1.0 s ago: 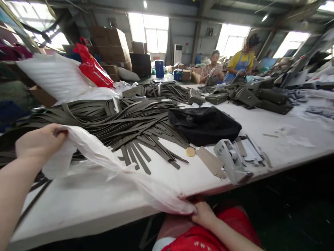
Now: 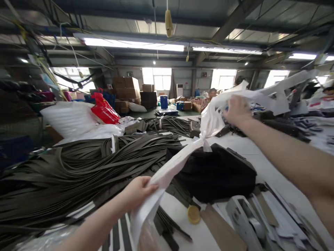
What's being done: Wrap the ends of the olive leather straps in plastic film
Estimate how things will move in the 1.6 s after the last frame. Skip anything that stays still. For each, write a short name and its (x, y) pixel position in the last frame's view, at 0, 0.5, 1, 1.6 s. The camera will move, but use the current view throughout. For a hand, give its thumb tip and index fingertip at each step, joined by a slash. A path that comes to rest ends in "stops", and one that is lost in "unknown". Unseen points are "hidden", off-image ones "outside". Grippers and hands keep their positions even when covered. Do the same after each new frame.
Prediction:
bundle of white plastic film sleeves: (201, 142) (186, 175) (187, 173) (191, 166)
left hand: (159, 188)/(157, 192) (178, 238)/(178, 232) (164, 228)/(160, 230) (192, 168)/(189, 168)
right hand: (216, 125)/(213, 118) (208, 173)/(208, 173) (186, 165)/(190, 168) (194, 169)/(194, 169)

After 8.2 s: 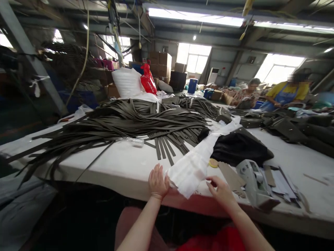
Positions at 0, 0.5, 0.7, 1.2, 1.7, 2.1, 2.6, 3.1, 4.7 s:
single translucent plastic film sleeve: hidden hidden hidden hidden hidden hidden (196, 197) (198, 188) (144, 179)
left hand: (166, 176)/(163, 166) (164, 180)/(165, 169) (165, 181)/(167, 170) (166, 180)/(166, 171) (166, 179)/(165, 171) (166, 179)/(166, 172) (166, 179)/(166, 171) (174, 180)/(174, 167) (137, 153)/(139, 164)
right hand: (208, 182)/(206, 180) (209, 166)/(212, 161) (210, 167)/(212, 162) (205, 168)/(206, 161) (193, 192)/(190, 191) (201, 188)/(197, 180) (200, 196)/(191, 190) (201, 189)/(200, 193) (170, 227)/(173, 227)

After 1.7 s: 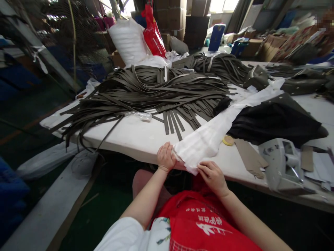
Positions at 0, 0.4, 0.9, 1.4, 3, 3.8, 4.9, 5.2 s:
single translucent plastic film sleeve: hidden hidden (203, 172) (205, 166) (148, 154) (165, 163) (166, 162) (163, 163)
left hand: (173, 154)/(173, 146) (173, 153)/(173, 146) (173, 153)/(173, 146) (180, 156)/(180, 143) (128, 132)/(135, 142) (156, 151)/(161, 164) (163, 159)/(172, 161) (159, 160)/(168, 158)
right hand: (200, 169)/(197, 167) (209, 165)/(206, 157) (207, 172)/(199, 166) (208, 168)/(207, 172) (176, 191)/(179, 191) (173, 174)/(166, 169) (184, 153)/(185, 156) (184, 151)/(187, 154)

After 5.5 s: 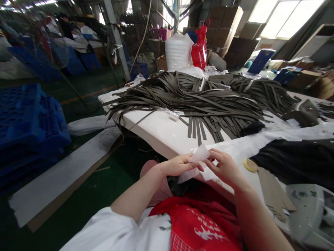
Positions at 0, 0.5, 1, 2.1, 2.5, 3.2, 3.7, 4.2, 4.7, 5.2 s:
single translucent plastic film sleeve: (194, 162) (194, 162) (203, 169) (206, 170) (206, 166) (202, 168) (196, 157) (182, 137) stops
olive leather strap: hidden hidden hidden hidden hidden hidden hidden hidden (219, 113) (232, 107)
left hand: (199, 166)/(204, 171) (197, 165)/(203, 171) (202, 173)/(209, 179) (203, 177)/(206, 185) (202, 170)/(206, 174) (207, 170)/(204, 177) (201, 159)/(197, 168) (183, 138)/(184, 143) stops
right hand: (204, 159)/(206, 164) (207, 158)/(208, 163) (206, 164)/(206, 163) (202, 164)/(206, 169) (213, 163)/(208, 160) (201, 167)/(205, 167) (198, 158)/(204, 160) (218, 124)/(218, 123) (223, 118)/(222, 117) (250, 112)/(247, 111)

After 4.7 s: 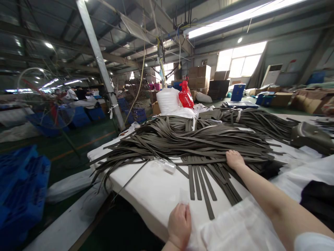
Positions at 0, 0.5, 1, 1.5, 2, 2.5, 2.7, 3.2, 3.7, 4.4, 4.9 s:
single translucent plastic film sleeve: (184, 202) (186, 205) (188, 210) outside outside outside outside outside outside outside outside
olive leather strap: (222, 153) (234, 149) (317, 120) (256, 230) outside outside outside outside outside outside outside
left hand: (186, 207)/(189, 214) (187, 206)/(189, 213) (189, 205)/(192, 212) outside outside outside outside outside outside outside outside
right hand: (228, 159)/(227, 157) (258, 155)/(254, 153) outside (247, 217)/(244, 216) outside outside outside (298, 245)/(285, 244) outside outside outside

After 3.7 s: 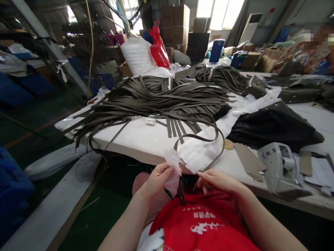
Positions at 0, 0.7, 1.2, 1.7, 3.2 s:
single translucent plastic film sleeve: (172, 173) (185, 179) (183, 176) (185, 176) (189, 188)
olive leather strap: (218, 143) (212, 135) (213, 141) (219, 145) (204, 145)
left hand: (175, 167)/(179, 175) (190, 177)/(185, 188) (187, 163)/(193, 167) (187, 184)/(192, 194) unknown
right hand: (197, 172)/(199, 187) (202, 186)/(199, 194) (196, 184)/(195, 195) (213, 153)/(214, 158) (195, 167)/(193, 169)

